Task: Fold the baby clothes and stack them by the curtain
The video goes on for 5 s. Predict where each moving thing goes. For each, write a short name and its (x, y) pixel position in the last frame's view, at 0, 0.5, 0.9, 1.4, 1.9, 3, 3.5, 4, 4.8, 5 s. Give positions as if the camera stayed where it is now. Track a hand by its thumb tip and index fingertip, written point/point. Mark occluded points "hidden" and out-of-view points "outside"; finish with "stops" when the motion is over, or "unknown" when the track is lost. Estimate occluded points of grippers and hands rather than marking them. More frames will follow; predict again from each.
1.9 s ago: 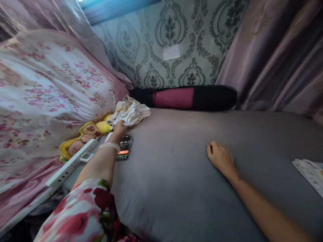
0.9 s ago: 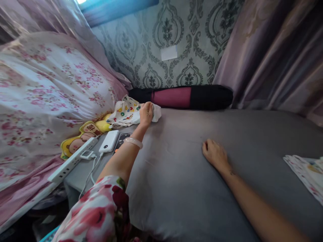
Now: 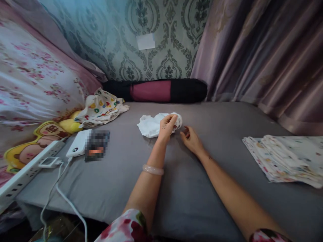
white baby shirt with bear print: (157, 124) (159, 125) (191, 123) (190, 137) (189, 137) (197, 131) (197, 130) (197, 127) (189, 136) (188, 134)
left hand: (178, 114)/(178, 118) (179, 124)/(180, 116) (176, 120)/(180, 109) (180, 126)/(185, 121) (184, 124)/(190, 124) (189, 131)/(182, 124) (180, 127)/(179, 124) (172, 114)/(173, 113) (172, 125)/(169, 128) (169, 121)/(166, 127)
right hand: (181, 133)/(183, 127) (190, 124)/(187, 125) (213, 108)/(208, 109) (205, 128)/(207, 131) (194, 121)/(191, 118) (209, 111)/(209, 114) (208, 108)/(208, 111) (213, 107)/(212, 110) (203, 119)/(202, 122) (208, 120)/(206, 124)

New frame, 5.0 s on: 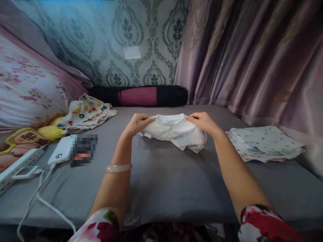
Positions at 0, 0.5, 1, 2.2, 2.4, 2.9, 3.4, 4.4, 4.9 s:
white baby shirt with bear print: (172, 131) (169, 123) (169, 103) (168, 98) (167, 104) (170, 100) (169, 105) (166, 103) (166, 105)
left hand: (155, 119)/(152, 125) (145, 91)/(142, 95) (148, 82)/(146, 85) unknown
right hand: (186, 117)/(186, 121) (197, 88)/(198, 92) (189, 83)/(190, 84) (186, 77)/(186, 81) (188, 78)/(188, 82) (188, 78)/(187, 80) (188, 73)/(188, 77) (185, 74)/(186, 79) (187, 78)/(187, 83)

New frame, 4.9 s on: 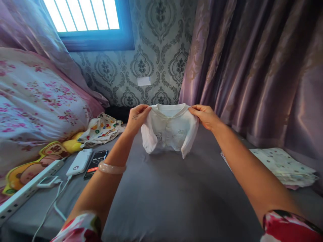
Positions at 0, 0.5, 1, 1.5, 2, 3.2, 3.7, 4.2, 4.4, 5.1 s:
white baby shirt with bear print: (170, 128) (168, 161) (170, 167) (170, 169) (168, 160) (168, 149) (170, 146) (169, 148) stops
left hand: (152, 108)/(152, 109) (156, 128)/(155, 130) (157, 141)/(158, 142) (160, 142)/(160, 142) (160, 136)/(159, 137) (158, 134)/(155, 132) (171, 149)/(170, 145) (171, 156)/(170, 151) stops
right hand: (186, 108)/(187, 110) (181, 129)/(182, 130) (180, 142)/(179, 143) (176, 142)/(176, 142) (175, 137)/(175, 138) (184, 132)/(183, 136) (188, 149)/(188, 150) (201, 147)/(200, 143) (204, 144)/(204, 145) (207, 143)/(208, 144)

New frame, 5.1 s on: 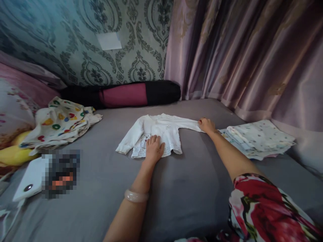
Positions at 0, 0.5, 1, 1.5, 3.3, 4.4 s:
left hand: (163, 143)/(160, 137) (163, 143)/(160, 137) (159, 140)/(158, 136) (157, 139)/(158, 137) (122, 141)/(120, 144) (115, 130)/(116, 130)
right hand: (199, 122)/(199, 122) (203, 121)/(202, 121) (166, 120)/(168, 117) (168, 119)/(169, 115) (143, 122)/(145, 117) (119, 126)/(119, 127)

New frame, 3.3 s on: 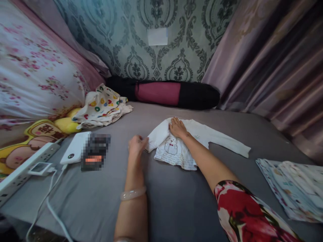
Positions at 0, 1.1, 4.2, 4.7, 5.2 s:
left hand: (147, 138)/(144, 140) (144, 126)/(144, 126) (155, 139)/(154, 145) (161, 143)/(158, 150) (162, 153)/(159, 145)
right hand: (170, 124)/(172, 119) (148, 123)/(147, 123) (211, 140)/(208, 138) (203, 169)/(206, 156) (212, 165)/(207, 156)

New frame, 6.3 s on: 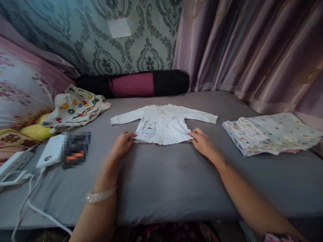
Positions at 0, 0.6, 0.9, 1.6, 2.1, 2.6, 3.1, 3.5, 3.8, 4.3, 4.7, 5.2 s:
left hand: (134, 138)/(138, 136) (160, 136)/(158, 134) (165, 145)/(159, 139) (160, 136)/(159, 140) (158, 140)/(161, 142) (166, 142)/(169, 135) (166, 142)/(168, 134) (166, 142)/(168, 134) (167, 141)/(167, 134) (143, 130)/(142, 124) (136, 132)/(135, 132) (137, 133)/(137, 138)
right hand: (194, 139)/(186, 135) (173, 142)/(167, 135) (168, 145)/(166, 144) (173, 127)/(174, 131) (165, 141)/(163, 143) (172, 132)/(168, 127) (165, 122)/(167, 116) (165, 114)/(170, 110) (167, 127)/(166, 120) (168, 146)/(163, 137) (161, 137)/(159, 140) (147, 119)/(152, 114)

